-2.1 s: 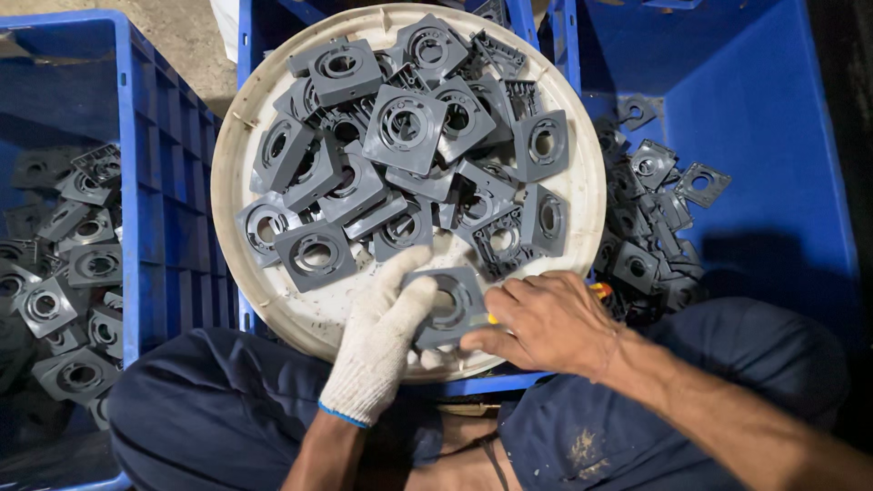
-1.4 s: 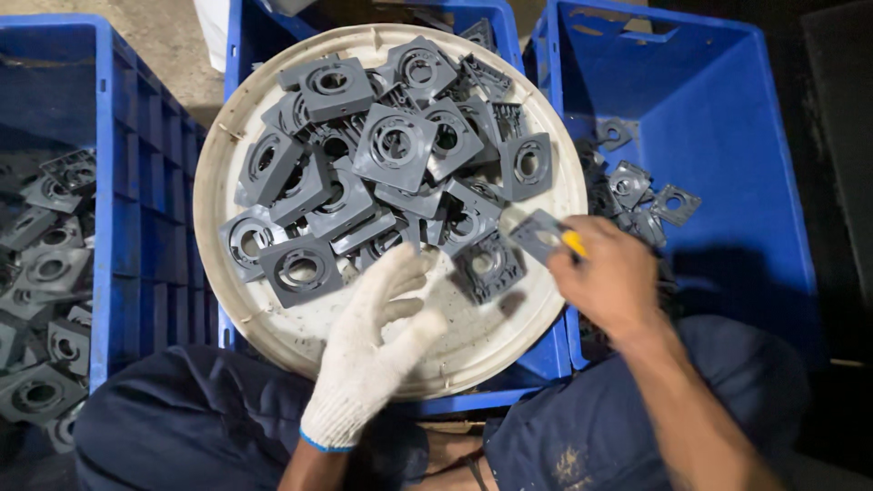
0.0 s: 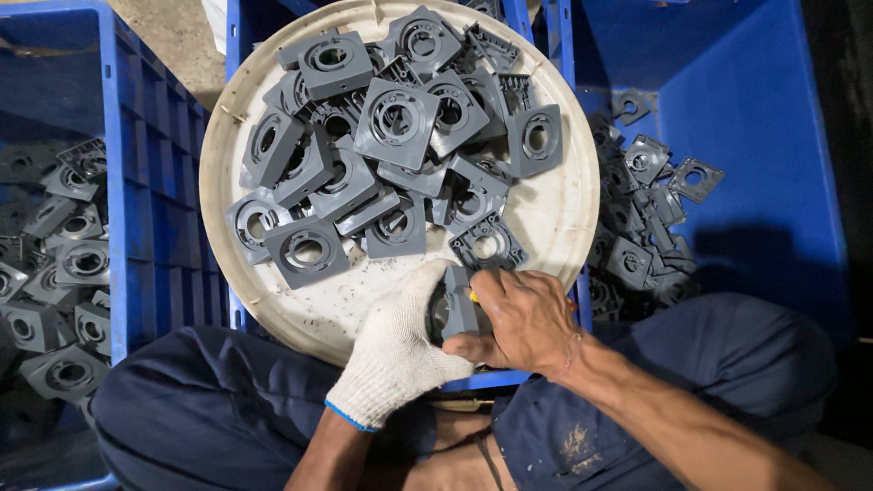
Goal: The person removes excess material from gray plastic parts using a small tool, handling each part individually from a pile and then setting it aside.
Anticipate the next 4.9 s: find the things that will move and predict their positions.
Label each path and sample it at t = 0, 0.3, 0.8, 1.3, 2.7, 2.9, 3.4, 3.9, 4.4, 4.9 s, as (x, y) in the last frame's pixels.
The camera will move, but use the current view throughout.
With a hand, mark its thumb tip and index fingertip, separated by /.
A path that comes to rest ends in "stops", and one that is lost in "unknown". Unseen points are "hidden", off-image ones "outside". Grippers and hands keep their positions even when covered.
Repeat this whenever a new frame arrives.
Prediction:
yellow utility knife: (476, 295) (480, 300) (476, 308) (508, 305) (471, 318) (468, 281) (496, 315) (486, 287) (494, 319) (508, 243)
gray square plastic part: (456, 306) (450, 297) (448, 299) (456, 290) (436, 309) (438, 318) (450, 304) (433, 304) (426, 301) hidden
gray square plastic part: (487, 247) (487, 247) (487, 247) (487, 247) (487, 247) (487, 247) (487, 247) (487, 247) (487, 247) (465, 259)
left hand: (474, 354)/(450, 259) (465, 345)/(436, 254) (464, 353)/(444, 266) (474, 345)/(423, 238) (476, 387)/(449, 257) (475, 404)/(455, 262) (484, 384)/(447, 251) (409, 279)/(418, 261) (395, 281)/(402, 255) (418, 284)/(382, 231)
right hand: (450, 345)/(494, 302) (452, 331)/(490, 303) (445, 332)/(485, 306) (468, 316)/(473, 300) (474, 320)/(467, 315) (472, 285)/(466, 277) (463, 330)/(471, 330) (468, 313)/(480, 273) (467, 341)/(498, 316) (481, 250)/(490, 241)

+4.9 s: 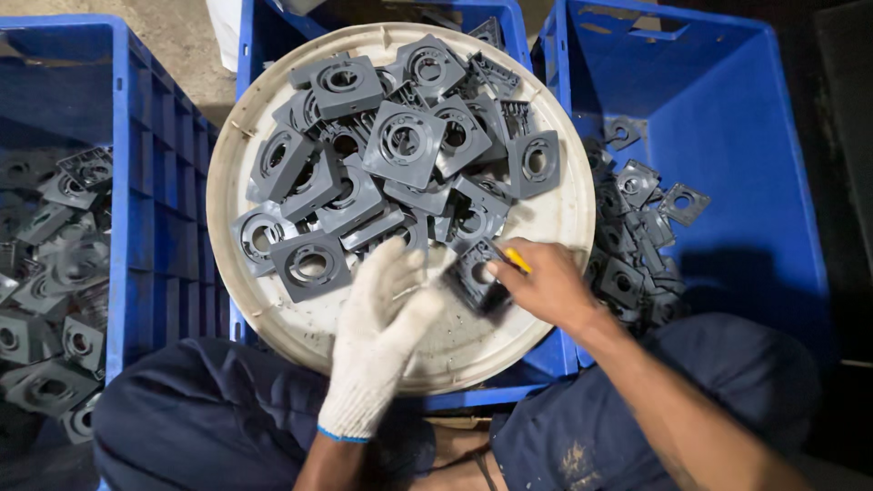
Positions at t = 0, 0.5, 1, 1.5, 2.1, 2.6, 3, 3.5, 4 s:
yellow utility knife: (517, 259) (513, 293) (478, 307) (478, 308) (489, 314) (483, 306) (491, 325) (516, 343) (504, 290)
gray square plastic part: (479, 274) (447, 303) (467, 314) (467, 314) (467, 301) (473, 311) (465, 301) (446, 311) (469, 318)
left hand: (434, 298)/(396, 244) (483, 344)/(448, 259) (468, 348)/(449, 273) (472, 343)/(454, 272) (462, 323)/(439, 257) (473, 348)/(454, 277) (465, 327)/(442, 254) (437, 323)/(434, 257) (506, 388)/(467, 274)
right hand: (491, 265)/(499, 256) (480, 306)/(500, 269) (441, 360)/(487, 303) (449, 353)/(488, 309) (458, 336)/(493, 314) (454, 350)/(490, 304) (457, 344)/(489, 329) (484, 368)/(486, 304) (512, 298)/(496, 279)

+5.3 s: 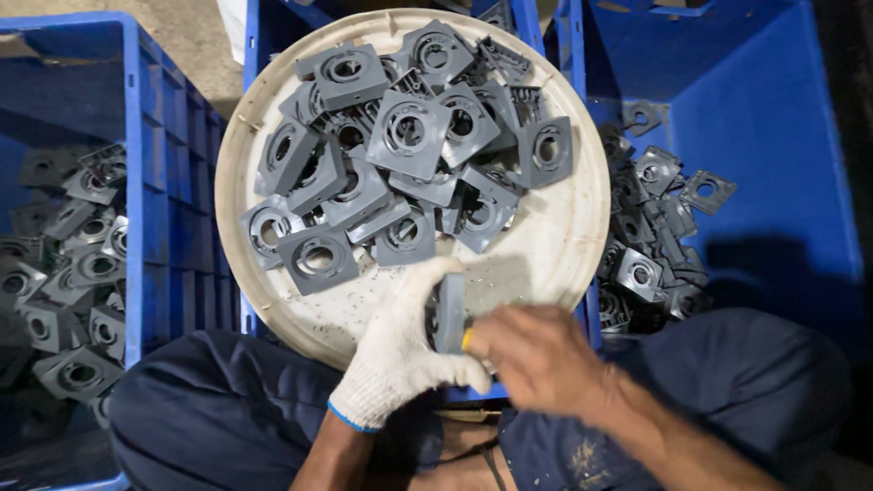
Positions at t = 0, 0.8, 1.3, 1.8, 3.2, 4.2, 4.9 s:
yellow utility knife: (469, 340) (471, 359) (523, 325) (490, 303) (522, 276) (589, 248) (534, 333)
gray square plastic part: hidden hidden hidden hidden hidden (397, 256) (472, 304)
left hand: (492, 386)/(456, 262) (487, 405)/(472, 270) (433, 290)/(445, 258) (429, 290)/(434, 271) (420, 249)/(388, 188) (400, 286)/(392, 224) (495, 346)/(458, 246)
right hand: (492, 341)/(478, 337) (479, 359)/(478, 352) (496, 288)/(495, 308) (475, 363)/(503, 302) (502, 280)/(518, 287) (595, 264)/(596, 234) (470, 348)/(481, 307)

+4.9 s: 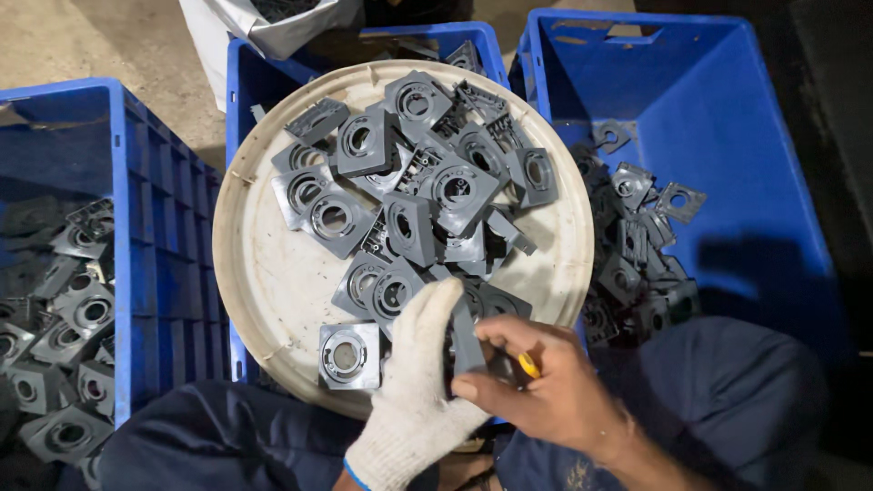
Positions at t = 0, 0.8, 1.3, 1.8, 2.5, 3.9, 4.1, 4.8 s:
yellow utility knife: (528, 364) (494, 415) (517, 352) (511, 326) (488, 347) (518, 407) (515, 376) (471, 377)
gray square plastic part: (465, 341) (426, 323) (415, 349) (461, 346) (471, 357) (442, 360) (427, 364) (442, 364)
left hand: (491, 380)/(446, 286) (465, 351)/(400, 266) (465, 388)/(405, 283) (486, 375)/(451, 292) (487, 394)/(462, 308) (447, 366)/(426, 292) (422, 382)/(422, 289) (490, 445)/(448, 313)
right hand: (467, 386)/(474, 342) (511, 414)/(492, 399) (495, 373)/(501, 339) (500, 340)/(503, 315) (456, 407)/(501, 348) (478, 394)/(495, 365) (485, 409)/(482, 349) (491, 387)/(473, 374)

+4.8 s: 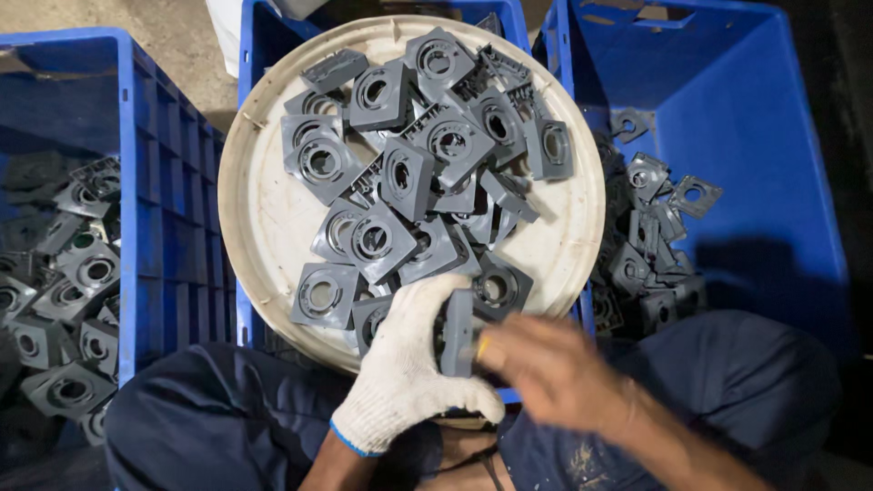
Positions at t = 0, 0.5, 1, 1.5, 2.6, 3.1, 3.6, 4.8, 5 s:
yellow utility knife: (484, 348) (499, 308) (510, 352) (511, 303) (523, 273) (549, 357) (516, 306) (489, 343) (491, 320)
gray square plastic part: (457, 333) (454, 339) (469, 344) (448, 317) hidden hidden hidden hidden hidden
gray square plastic part: (498, 288) (498, 288) (498, 288) (498, 288) (505, 298) (515, 317) (455, 313) (474, 321) (475, 324)
left hand: (501, 415)/(465, 282) (496, 429)/(473, 290) (499, 431)/(470, 288) (426, 300)/(433, 272) (360, 270)/(369, 236) (522, 393)/(492, 270) (481, 370)/(444, 265) (483, 358)/(461, 274) (486, 365)/(464, 280)
right hand: (504, 359)/(487, 345) (508, 314)/(500, 305) (490, 372)/(492, 361) (506, 321)/(501, 295) (511, 292)/(520, 262) (485, 357)/(507, 333) (501, 325)/(505, 290) (452, 368)/(494, 336) (454, 375)/(497, 320)

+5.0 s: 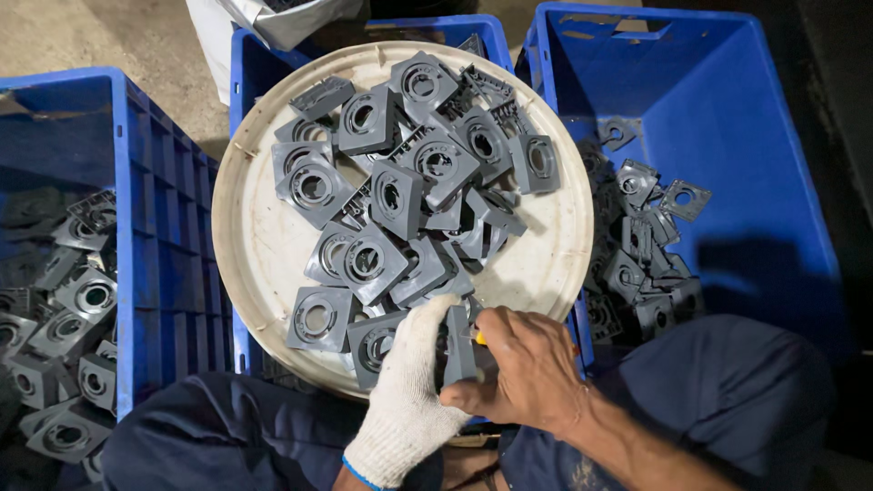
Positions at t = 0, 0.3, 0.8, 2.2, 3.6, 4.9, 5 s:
yellow utility knife: (480, 337) (479, 352) (519, 377) (479, 342) (487, 334) (515, 328) (518, 326)
gray square plastic part: (457, 345) (455, 339) (457, 327) (437, 353) (446, 347) hidden hidden
gray square plastic part: (374, 351) (374, 351) (374, 351) (374, 351) hidden (462, 325) (455, 329)
left hand: (477, 383)/(452, 299) (476, 377)/(448, 295) (472, 380)/(423, 280) (479, 443)/(454, 304) (421, 325)/(427, 306) (488, 377)/(444, 271) (496, 383)/(444, 273)
right hand: (445, 395)/(488, 337) (444, 380)/(487, 351) (477, 376)/(485, 342) (485, 345)/(475, 334) (463, 400)/(499, 330) (467, 354)/(503, 351) (483, 345)/(499, 325)

